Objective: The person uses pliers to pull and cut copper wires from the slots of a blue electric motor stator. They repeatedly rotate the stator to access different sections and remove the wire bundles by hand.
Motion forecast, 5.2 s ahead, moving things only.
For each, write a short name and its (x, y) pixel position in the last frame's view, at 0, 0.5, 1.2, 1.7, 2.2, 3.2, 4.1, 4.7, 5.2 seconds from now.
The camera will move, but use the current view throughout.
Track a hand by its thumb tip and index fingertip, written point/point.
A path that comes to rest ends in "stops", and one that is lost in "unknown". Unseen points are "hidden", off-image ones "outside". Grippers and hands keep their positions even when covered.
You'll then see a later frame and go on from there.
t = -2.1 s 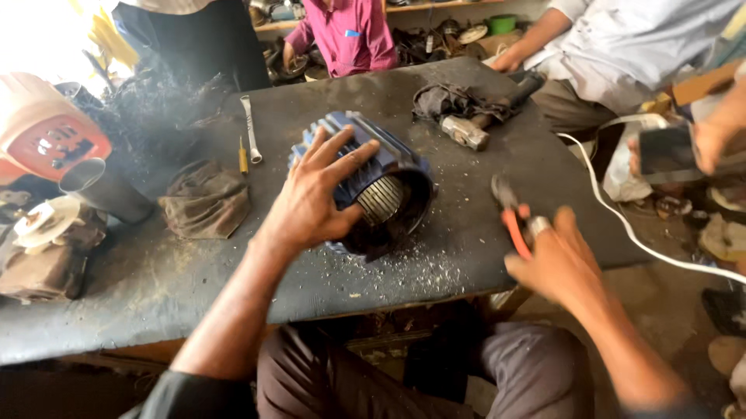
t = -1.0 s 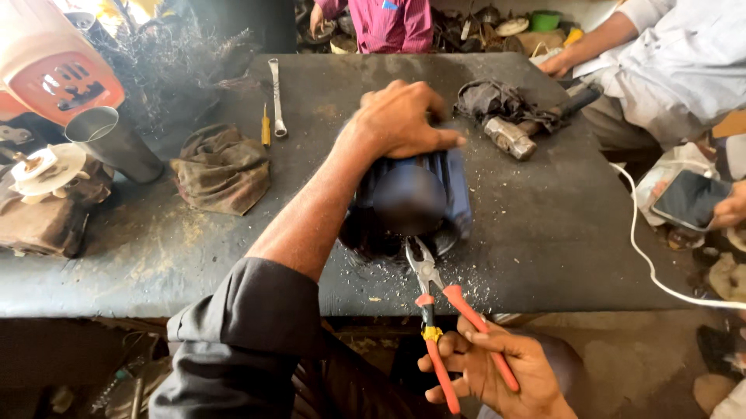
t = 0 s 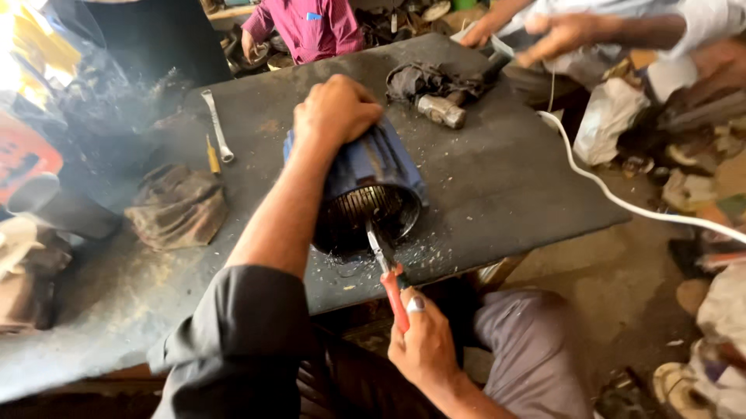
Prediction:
red-handled pliers: (390, 277) (375, 284) (372, 260) (385, 284) (424, 263) (418, 276) (418, 282) (395, 277) (400, 271)
left hand: (374, 112)/(370, 105) (356, 116)/(356, 107) (356, 120)/(356, 110) (353, 115)/(352, 106) (359, 115)/(350, 110) (364, 119)/(345, 112) (357, 121)/(354, 112) (352, 121)/(348, 112) (351, 118)/(352, 111)
right hand: (400, 317)/(400, 305) (390, 338)/(380, 299) (389, 305)/(386, 278) (396, 348)/(405, 296) (454, 319)/(455, 286) (438, 304)/(438, 302) (447, 318)/(438, 299) (441, 290)/(424, 307) (445, 285)/(429, 300)

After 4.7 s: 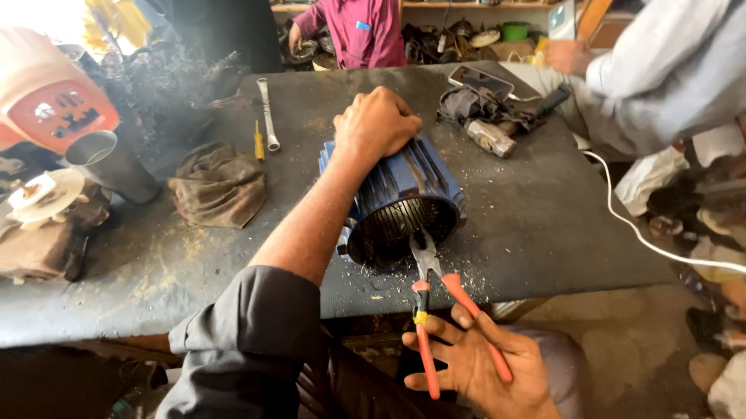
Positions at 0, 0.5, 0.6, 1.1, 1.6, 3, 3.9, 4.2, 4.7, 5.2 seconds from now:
red-handled pliers: (436, 287) (436, 283) (437, 286) (419, 294) (414, 272) (415, 276) (472, 310) (530, 248) (512, 299) (442, 288)
left hand: (411, 125)/(406, 116) (411, 122)/(411, 116) (412, 123)/(412, 116) (414, 123)/(411, 116) (410, 124)/(408, 117) (410, 125)/(408, 116) (402, 101)/(395, 96) (401, 266)/(380, 252) (429, 273)/(414, 249) (415, 270)/(408, 251)
right hand: (481, 309)/(463, 323) (479, 305)/(463, 317) (467, 315)/(450, 303) (428, 335)/(428, 318) (424, 299)/(418, 293) (422, 297)/(410, 289) (486, 358)/(476, 317) (528, 289)/(544, 271) (528, 337)/(513, 288) (483, 312)/(472, 322)

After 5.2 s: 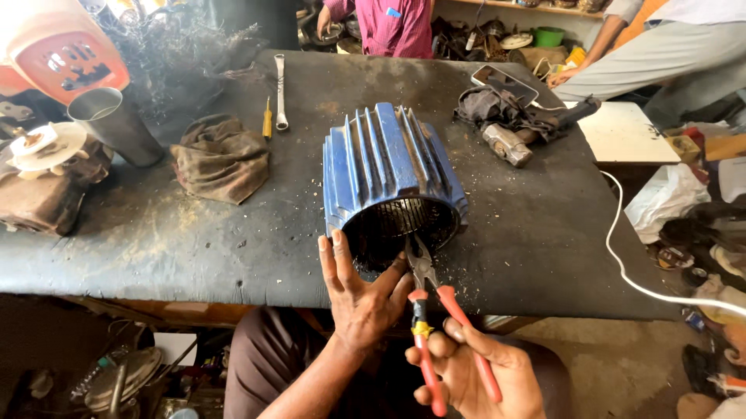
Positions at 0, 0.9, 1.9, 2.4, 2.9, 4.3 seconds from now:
blue finned motor stator: (390, 186) (388, 184) (370, 183) (418, 187) (418, 164) (444, 163)
red-handled pliers: (432, 297) (395, 251) (566, 240) (562, 245) (567, 243) (466, 279)
left hand: (408, 274)/(403, 253) (394, 284)/(385, 271) (309, 196)/(390, 120) (381, 213)/(398, 122) (419, 92)/(370, 115) (462, 94)/(448, 94)
right hand: (471, 327)/(459, 336) (393, 299)/(405, 274) (551, 268)/(563, 261) (543, 277)/(558, 270) (542, 279)/(562, 274) (488, 322)/(483, 301)

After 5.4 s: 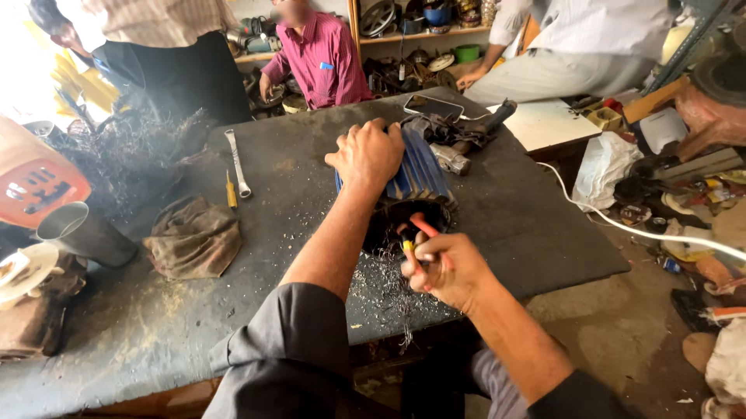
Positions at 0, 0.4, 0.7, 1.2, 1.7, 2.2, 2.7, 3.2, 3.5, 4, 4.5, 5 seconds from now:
red-handled pliers: (413, 228) (406, 245) (420, 238) (418, 233) (421, 241) (414, 246) (421, 242) (416, 241) (421, 253) (427, 243) (417, 239) (429, 269)
right hand: (417, 248)/(421, 245) (426, 283)/(410, 243) (430, 268)/(425, 251) (429, 275)/(430, 266) (437, 250)/(430, 255) (433, 289)/(418, 248) (446, 238)/(435, 252) (426, 275)/(426, 264) (438, 293)/(416, 255) (454, 247)/(430, 241) (425, 273)/(427, 257) (465, 320)/(454, 288)

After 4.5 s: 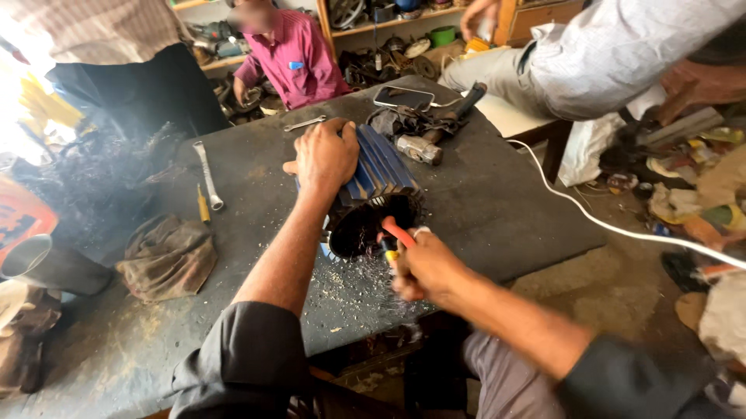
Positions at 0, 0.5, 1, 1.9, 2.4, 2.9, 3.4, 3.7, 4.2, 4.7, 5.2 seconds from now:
blue finned motor stator: (364, 190) (363, 193) (353, 186) (355, 191) (357, 194) (354, 175) (365, 177) (380, 185) (350, 192) (370, 196) (370, 196)
red-handled pliers: (389, 234) (403, 263) (471, 312) (444, 249) (423, 238) (417, 249) (412, 260) (434, 291) (397, 267) (434, 298) (460, 308)
tangled copper wire bundle: (399, 300) (399, 300) (399, 300) (374, 330) (376, 335) (378, 341) (360, 342) (342, 369) (327, 356) (312, 343) (298, 331)
left hand: (349, 123)/(344, 125) (350, 119)/(347, 118) (369, 188)/(353, 186) (368, 287)/(362, 260) (374, 285)/(366, 254) (373, 285)/(369, 265) (359, 303)/(357, 302) (356, 314)/(352, 298) (338, 312)/(334, 295) (346, 314)/(329, 264) (378, 277)/(376, 261)
right hand: (400, 267)/(401, 250) (442, 310)/(430, 280) (498, 371)/(493, 320) (477, 272)/(453, 260) (454, 259)/(443, 248) (447, 300)/(435, 272) (448, 324)/(444, 313) (470, 355)/(446, 316) (408, 309)/(416, 290) (460, 326)/(462, 310) (433, 287)/(437, 281)

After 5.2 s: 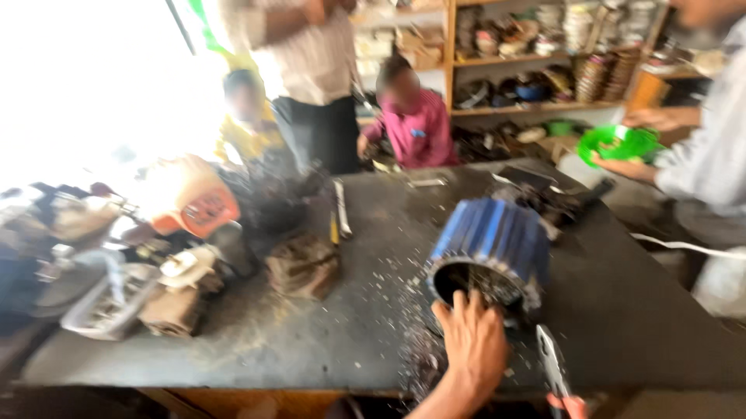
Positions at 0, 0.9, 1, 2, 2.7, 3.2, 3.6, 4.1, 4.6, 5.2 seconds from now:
red-handled pliers: (564, 402) (522, 315) (521, 314) (513, 325) (562, 384) (592, 277) (595, 272) (591, 268) (591, 277) (588, 275)
left hand: (491, 331)/(491, 316) (489, 303)/(489, 303) (487, 302)/(487, 302) (471, 300)/(479, 295) (462, 326)/(479, 293) (457, 312)/(464, 300) (453, 328)/(460, 299) (452, 335)/(460, 313) (474, 317)/(463, 316) (463, 296)/(461, 298)
right hand: (536, 367)/(540, 363) (523, 340)/(523, 329) (523, 352)/(525, 337) (521, 365)/(521, 347) outside/(578, 401) (587, 309)/(606, 296) (587, 305)/(604, 292) (583, 305)/(600, 295) stops

